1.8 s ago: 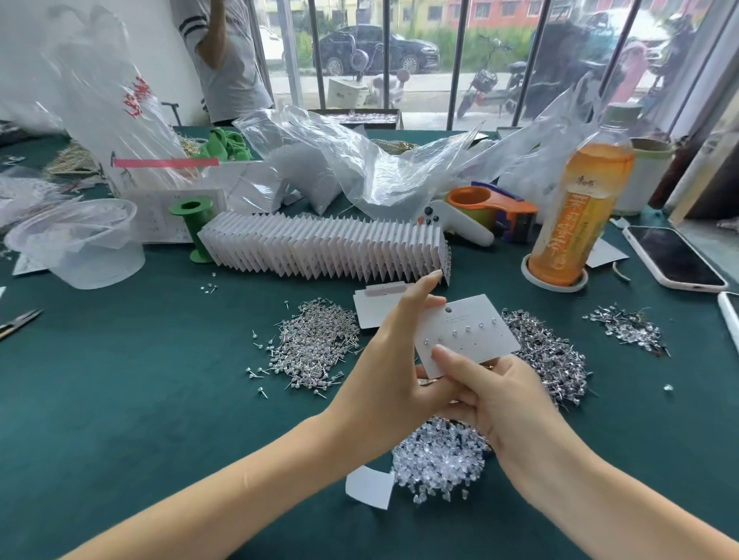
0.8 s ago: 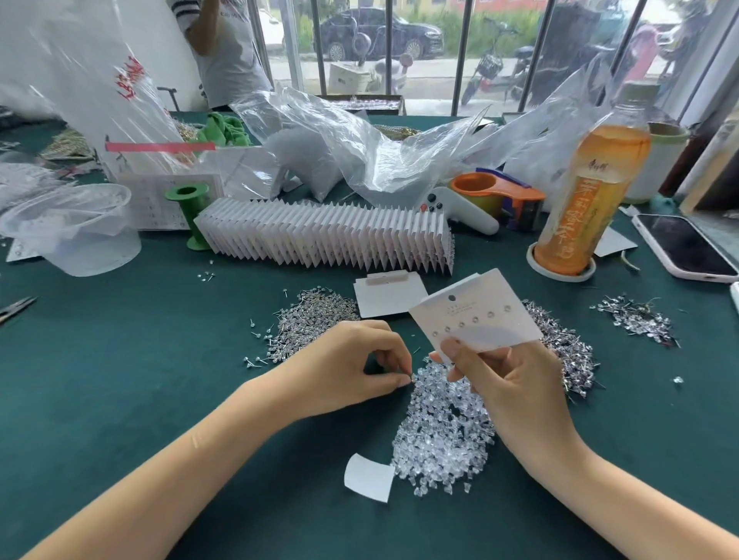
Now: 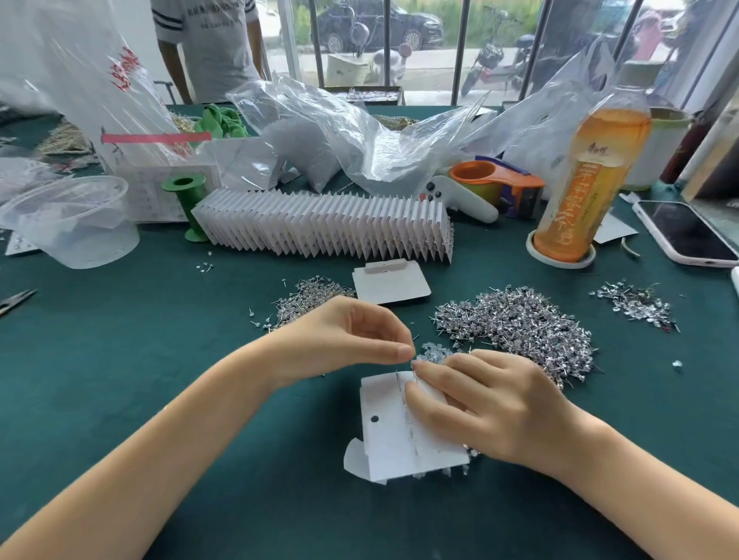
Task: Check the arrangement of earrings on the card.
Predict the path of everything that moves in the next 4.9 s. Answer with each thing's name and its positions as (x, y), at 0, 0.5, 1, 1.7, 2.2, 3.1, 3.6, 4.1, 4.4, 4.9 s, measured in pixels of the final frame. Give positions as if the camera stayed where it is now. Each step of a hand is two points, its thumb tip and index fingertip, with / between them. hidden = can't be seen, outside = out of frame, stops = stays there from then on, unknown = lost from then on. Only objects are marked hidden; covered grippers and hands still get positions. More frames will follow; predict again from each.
white earring display card: (413, 424) (409, 424) (411, 427) (411, 425) (411, 426) (412, 422) (418, 414) (494, 289) (486, 294) (480, 298)
left hand: (414, 356)/(414, 355) (413, 364)/(415, 363) (414, 363)/(415, 362) (415, 371)/(418, 369) (418, 373)/(420, 373) (418, 369)/(419, 369) (421, 358)/(422, 364) (408, 366)/(412, 359) (411, 368)/(419, 364) (421, 372)/(421, 370)
right hand: (424, 375)/(413, 380) (424, 373)/(411, 383) (426, 374)/(410, 382) (426, 372)/(411, 381) (430, 368)/(410, 378) (425, 367)/(410, 374) (427, 362)/(417, 369) (461, 314)/(463, 321) (462, 316)/(455, 306) (458, 319)/(459, 302)

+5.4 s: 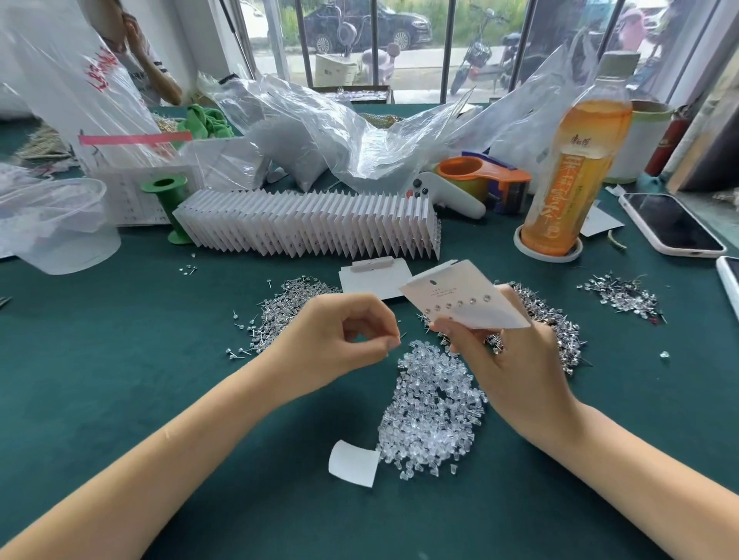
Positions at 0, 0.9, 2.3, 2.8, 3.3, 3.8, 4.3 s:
white earring display card: (464, 300) (404, 403) (404, 400) (404, 402) (401, 396) stops
left hand: (394, 347)/(395, 339) (399, 372)/(397, 363) (404, 371)/(411, 366) (404, 373)/(416, 372) (401, 363)/(411, 361) (408, 363)/(406, 364) (404, 368)/(406, 368)
right hand: (436, 318)/(449, 296) (409, 358)/(416, 379) (419, 361)/(425, 378) (423, 360)/(431, 381) (419, 353)/(426, 374) (412, 358)/(425, 380) (413, 358)/(425, 383)

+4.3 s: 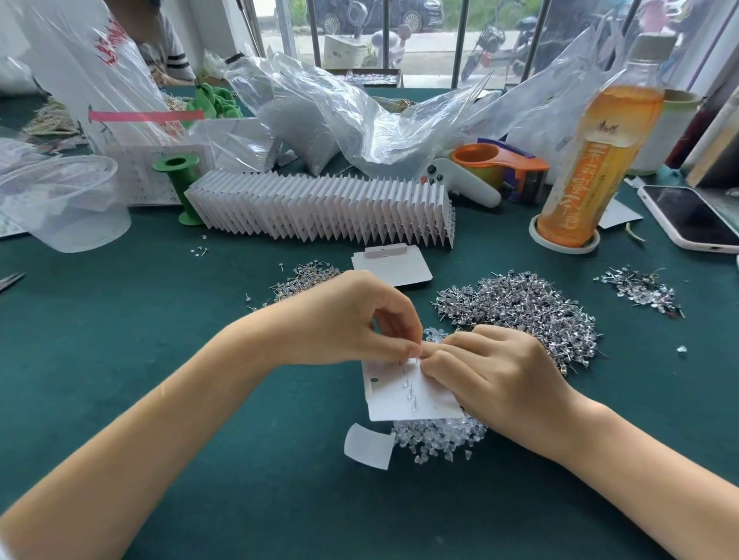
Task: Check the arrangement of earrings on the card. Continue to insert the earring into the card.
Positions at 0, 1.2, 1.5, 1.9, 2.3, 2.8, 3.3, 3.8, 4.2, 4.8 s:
white earring display card: (412, 386) (468, 276) (431, 291) (437, 283) (435, 269) (427, 321) (440, 333) (433, 336) stops
left hand: (421, 354)/(423, 355) (413, 290)/(419, 282) (383, 281)/(391, 284) (401, 261)/(388, 259) (426, 248)/(396, 253) (416, 283)/(427, 271) (435, 305)/(428, 290) (429, 304)/(416, 305) (426, 310)/(412, 308) (422, 312)/(411, 310)
right hand: (429, 344)/(440, 370) (440, 307)/(446, 311) (460, 289)/(455, 298) (467, 285)/(462, 293) (472, 290)/(463, 296) (448, 294)/(443, 281) (439, 311)/(436, 312) (434, 314)/(425, 318) (432, 316)/(424, 324) (434, 315)/(425, 328)

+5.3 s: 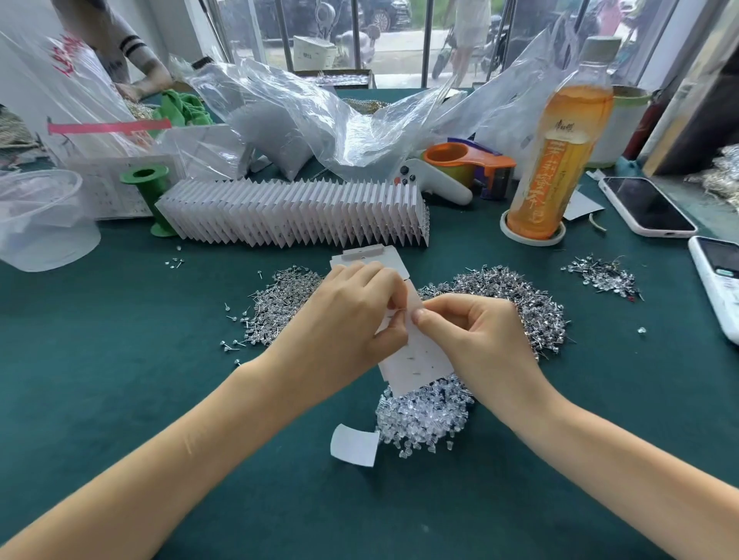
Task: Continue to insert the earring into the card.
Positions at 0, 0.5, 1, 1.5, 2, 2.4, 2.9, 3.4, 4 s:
white earring display card: (411, 338) (410, 337) (411, 342) (411, 338) (412, 330) (427, 311) (422, 307) (434, 309) (426, 318)
left hand: (400, 311)/(388, 309) (400, 313)/(395, 308) (398, 317)/(397, 312) (401, 311)/(395, 310) (394, 308)/(385, 302) (340, 263)/(339, 256) (328, 344)/(331, 341) (379, 351)/(388, 349) (408, 296)/(411, 276)
right hand: (410, 313)/(401, 324) (406, 312)/(396, 321) (404, 316)/(392, 322) (403, 313)/(392, 320) (407, 302)/(399, 318) (432, 284)/(423, 293) (430, 282)/(425, 292) (442, 283)/(435, 293) (430, 295)/(425, 297)

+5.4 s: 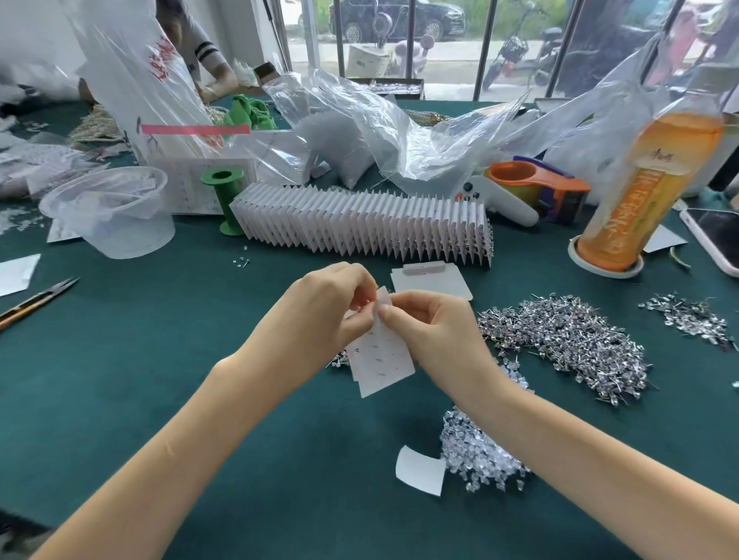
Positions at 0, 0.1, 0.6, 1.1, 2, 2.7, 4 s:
white earring display card: (376, 344) (383, 346) (384, 347) (386, 349) (391, 343) (385, 343) (386, 347)

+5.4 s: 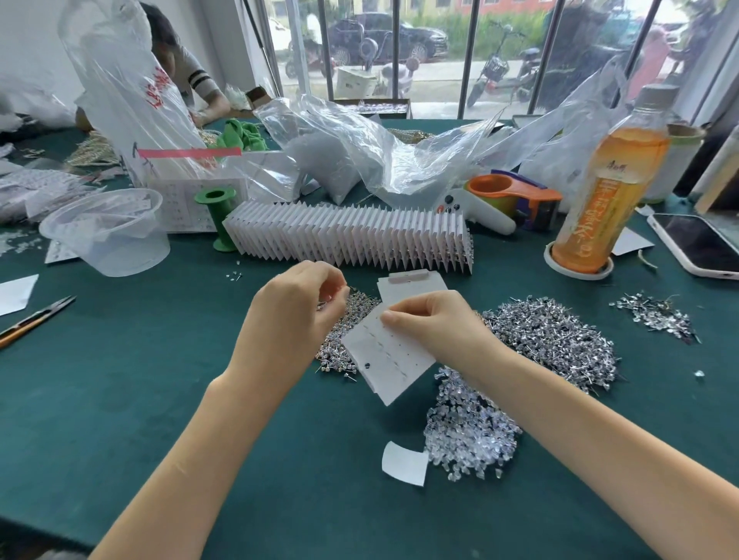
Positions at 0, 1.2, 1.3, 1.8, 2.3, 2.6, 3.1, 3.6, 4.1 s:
white earring display card: (389, 351) (519, 314) (506, 318) (500, 340) (484, 332) (497, 345) (505, 358) (488, 360) (479, 366)
small silver stud earring: hidden hidden hidden hidden hidden (586, 394) (535, 348) (467, 358) (465, 367)
left hand: (342, 289)/(343, 289) (483, 280)/(506, 315) (482, 304)/(498, 313) (514, 385)/(499, 290) (494, 366)/(478, 285) (509, 381)/(492, 290) (518, 401)/(501, 294) (511, 391)/(492, 291) (501, 394)/(493, 293)
right hand: (379, 310)/(376, 318) (511, 316)/(502, 306) (496, 353)/(496, 328) (529, 326)/(526, 324) (578, 369)/(587, 366) (583, 401)/(597, 403) (534, 355)/(541, 355) (475, 363)/(481, 360) (476, 362)/(480, 367)

